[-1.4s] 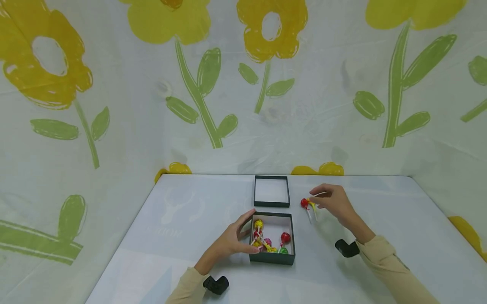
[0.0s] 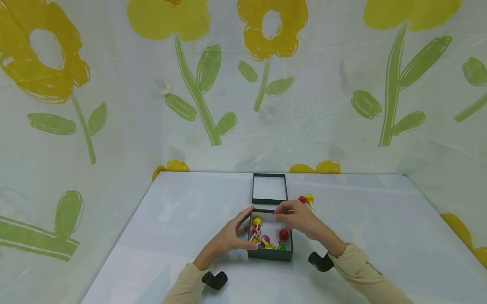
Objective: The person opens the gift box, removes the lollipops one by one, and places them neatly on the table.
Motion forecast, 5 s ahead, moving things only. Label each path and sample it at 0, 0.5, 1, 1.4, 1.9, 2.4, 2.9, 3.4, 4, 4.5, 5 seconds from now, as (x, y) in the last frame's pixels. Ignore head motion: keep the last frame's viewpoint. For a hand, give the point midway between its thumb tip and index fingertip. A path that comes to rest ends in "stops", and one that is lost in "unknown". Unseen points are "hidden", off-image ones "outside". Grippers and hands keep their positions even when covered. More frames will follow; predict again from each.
red lollipop: (284, 235) (284, 235) hidden hidden hidden (268, 228) (267, 228) (269, 226) (274, 219) (281, 217) (293, 216)
right hand: (273, 217) (261, 219) (260, 221) (260, 218) (263, 218) (263, 230) (263, 232) (262, 228) (270, 222) (278, 217) (288, 217)

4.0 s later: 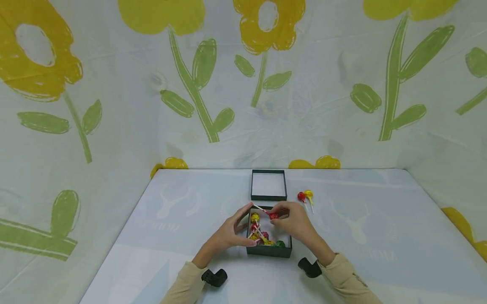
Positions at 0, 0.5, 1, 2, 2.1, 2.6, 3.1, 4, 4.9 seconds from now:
red lollipop: (272, 216) (280, 214) (291, 213) (314, 207) (316, 206) (322, 202) (325, 200) (320, 196) (318, 196)
right hand: (269, 219) (277, 214) (287, 214) (311, 208) (313, 207) (320, 203) (323, 200) (318, 198) (316, 197)

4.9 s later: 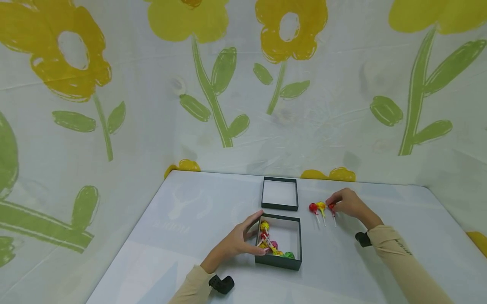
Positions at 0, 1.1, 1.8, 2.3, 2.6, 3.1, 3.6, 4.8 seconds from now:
right hand: (329, 209) (322, 198) (302, 206) (287, 217) (279, 220) (270, 224) (263, 228) (260, 229)

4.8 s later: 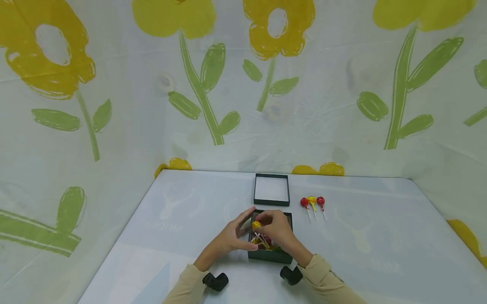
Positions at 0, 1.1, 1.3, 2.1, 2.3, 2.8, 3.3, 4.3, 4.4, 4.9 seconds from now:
yellow lollipop: (256, 225) (268, 219) (273, 219) (289, 213) (293, 211) (302, 208) (311, 204) (329, 200) (330, 199) (334, 199)
right hand: (253, 226) (264, 220) (269, 218) (285, 213) (289, 212) (299, 206) (309, 202) (328, 197) (328, 196) (332, 197)

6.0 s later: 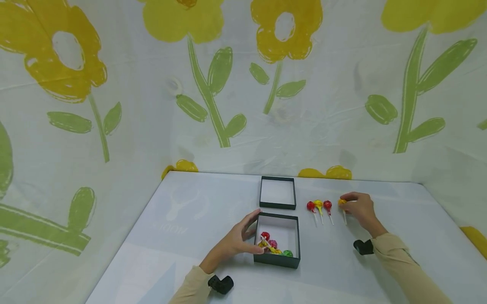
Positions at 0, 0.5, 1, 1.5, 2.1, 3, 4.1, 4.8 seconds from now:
right hand: (340, 203) (337, 203) (337, 199) (334, 193) (320, 193) (296, 206) (267, 225) (261, 234)

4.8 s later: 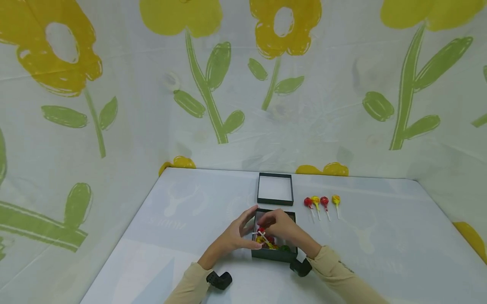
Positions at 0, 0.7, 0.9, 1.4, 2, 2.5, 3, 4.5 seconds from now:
red lollipop: (262, 231) (261, 228) (262, 228) (268, 222) (280, 215) (290, 214) (303, 212) (344, 204)
right hand: (259, 230) (258, 230) (258, 230) (264, 224) (275, 217) (286, 215) (299, 213) (340, 206)

